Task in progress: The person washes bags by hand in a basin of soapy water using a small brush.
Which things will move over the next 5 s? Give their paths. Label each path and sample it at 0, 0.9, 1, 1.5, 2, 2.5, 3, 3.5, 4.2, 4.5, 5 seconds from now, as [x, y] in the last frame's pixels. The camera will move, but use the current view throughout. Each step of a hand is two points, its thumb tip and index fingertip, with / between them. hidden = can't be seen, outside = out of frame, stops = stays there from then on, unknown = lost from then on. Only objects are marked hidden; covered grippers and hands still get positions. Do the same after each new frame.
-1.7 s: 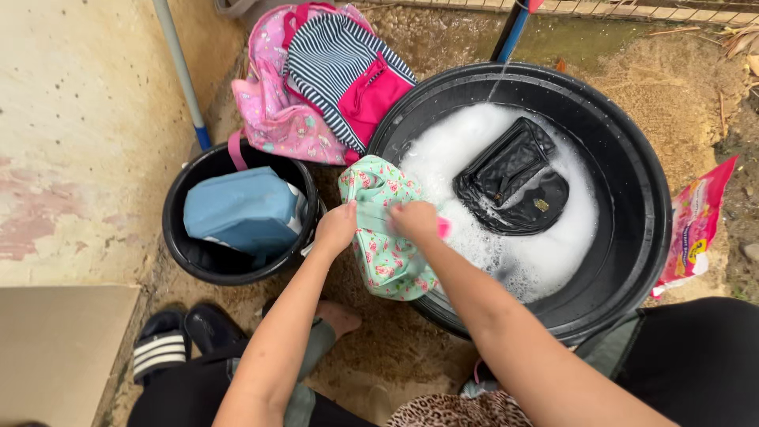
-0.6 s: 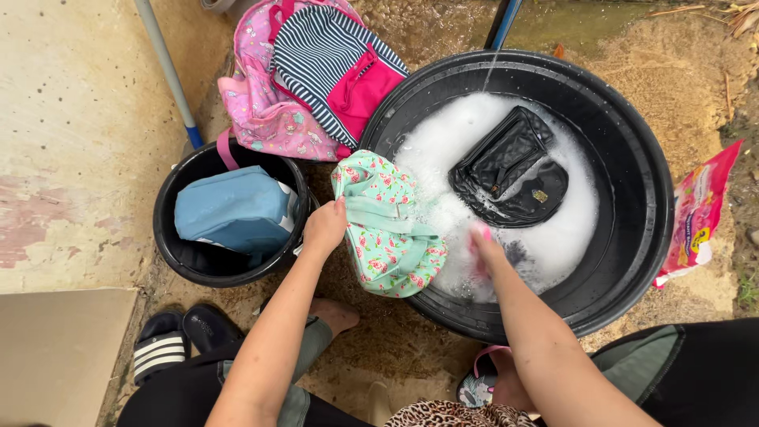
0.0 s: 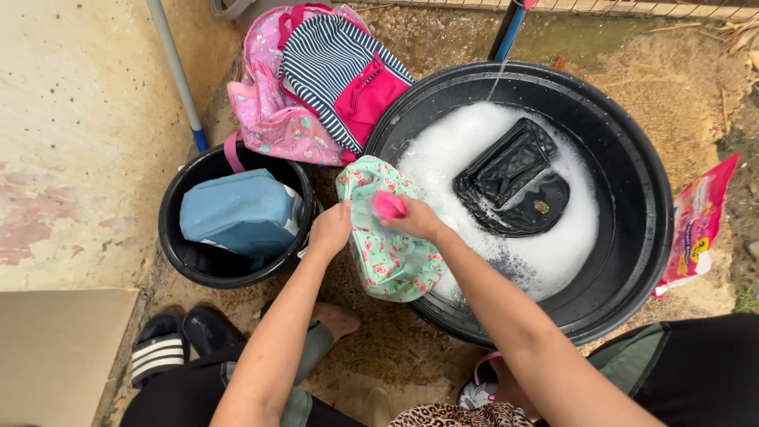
small pink scrub brush: [389, 208] [402, 210] [375, 208] [366, 213] [379, 219] [500, 248] [443, 207] [401, 205] [386, 209] [394, 200] [385, 207]
right hand: [382, 223]/[386, 204] [395, 211]/[407, 212] [374, 205]/[386, 206] [368, 204]/[378, 219] [371, 203]/[385, 222] [502, 227]/[508, 248] [443, 187]/[435, 198] [385, 205]/[404, 213] [374, 213]/[392, 217] [381, 200]/[396, 208] [373, 201]/[384, 211]

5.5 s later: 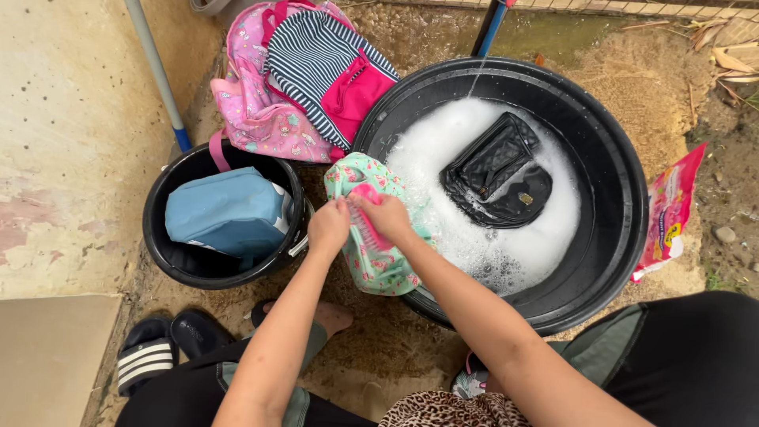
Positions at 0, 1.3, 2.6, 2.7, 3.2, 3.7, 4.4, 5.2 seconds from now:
small pink scrub brush: [369, 215] [371, 203] [465, 224] [479, 249] [357, 216] [365, 221] [403, 231] [410, 210]
left hand: [343, 202]/[340, 215] [338, 221]/[340, 219] [339, 218]/[330, 222] [341, 216]/[332, 221] [338, 220]/[334, 222] [341, 220]/[335, 221] [344, 221]/[337, 220] [340, 215]/[336, 213]
right hand: [355, 197]/[370, 216] [364, 211]/[375, 213] [453, 223]/[467, 232] [470, 245]/[487, 253] [351, 213]/[354, 218] [358, 216]/[370, 224] [390, 227]/[409, 238] [406, 202]/[398, 203]

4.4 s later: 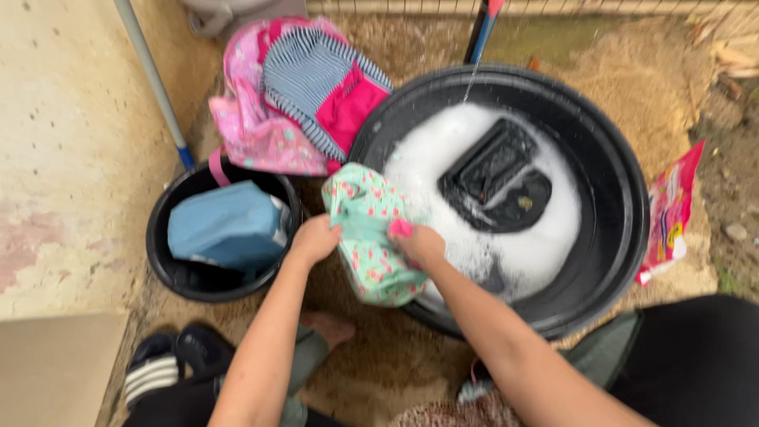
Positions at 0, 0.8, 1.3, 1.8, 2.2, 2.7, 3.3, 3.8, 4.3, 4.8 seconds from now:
mint green floral bag: [372, 235] [372, 232] [372, 230] [375, 232] [378, 229] [396, 220] [404, 221] [410, 220] [411, 225] [411, 227]
small pink scrub brush: [400, 231] [406, 210] [382, 221] [368, 227] [442, 221] [475, 253] [479, 249] [475, 249] [382, 200] [393, 192]
left hand: [339, 223]/[333, 223] [335, 218]/[331, 215] [334, 214]/[331, 221] [340, 214]/[332, 223] [347, 227]/[337, 226] [389, 203]/[386, 196] [345, 205]/[350, 207] [345, 202]/[364, 207] [353, 197]/[360, 200] [352, 197]/[360, 200]
right hand: [386, 228]/[406, 238] [401, 201]/[393, 203] [370, 226]/[386, 231] [358, 226]/[372, 230] [433, 208]/[445, 221] [460, 260]/[479, 264] [472, 230]/[469, 247] [464, 221]/[467, 238] [371, 190]/[379, 189] [377, 197]/[398, 198]

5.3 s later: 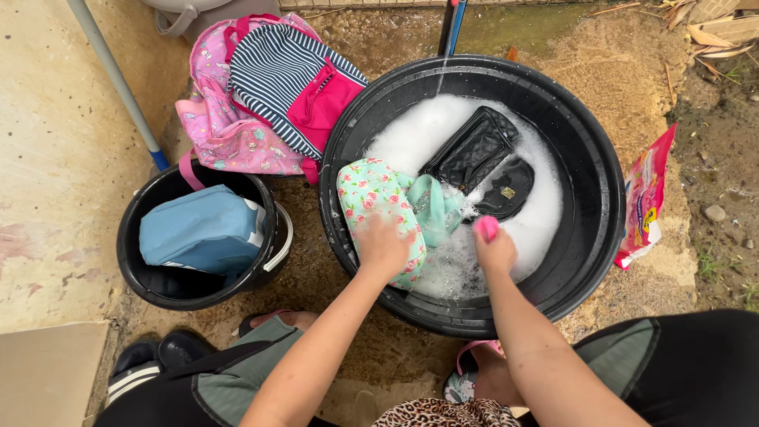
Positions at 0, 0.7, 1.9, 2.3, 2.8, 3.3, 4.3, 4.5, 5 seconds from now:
mint green floral bag: [393, 215] [387, 203] [350, 217] [352, 218] [352, 223] [356, 227] [352, 227] [353, 224] [358, 221]
small pink scrub brush: [486, 229] [476, 253] [319, 222] [316, 222] [345, 179] [378, 172] [338, 179] [321, 190] [328, 249]
left hand: [415, 235]/[391, 211] [364, 213]/[344, 202] [342, 255]/[305, 239] [340, 255]/[305, 235] [347, 257]/[309, 240] [348, 258]/[310, 241] [346, 254]/[312, 240] [348, 253]/[315, 238] [320, 244]/[312, 242]
right hand: [475, 230]/[493, 234] [467, 238]/[475, 253] [319, 244]/[335, 222] [316, 237]/[329, 218] [338, 194]/[359, 185] [365, 182]/[388, 185] [331, 193]/[355, 193] [316, 205]/[341, 199] [326, 260]/[342, 250]

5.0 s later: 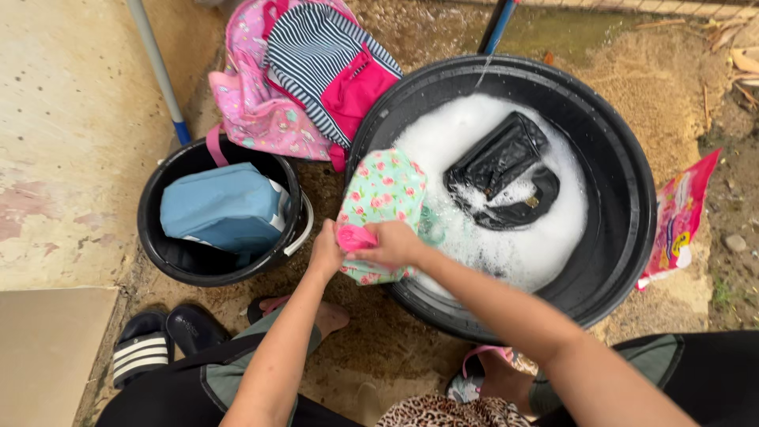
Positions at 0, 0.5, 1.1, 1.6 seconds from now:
small pink scrub brush: [356, 238] [393, 207] [384, 218] [459, 220]
left hand: [345, 233]/[337, 229] [342, 221]/[337, 231] [342, 219]/[337, 228] [371, 202]/[358, 209]
right hand: [354, 250]/[368, 241] [388, 229]/[411, 224] [374, 229]/[400, 235] [455, 200]/[459, 215]

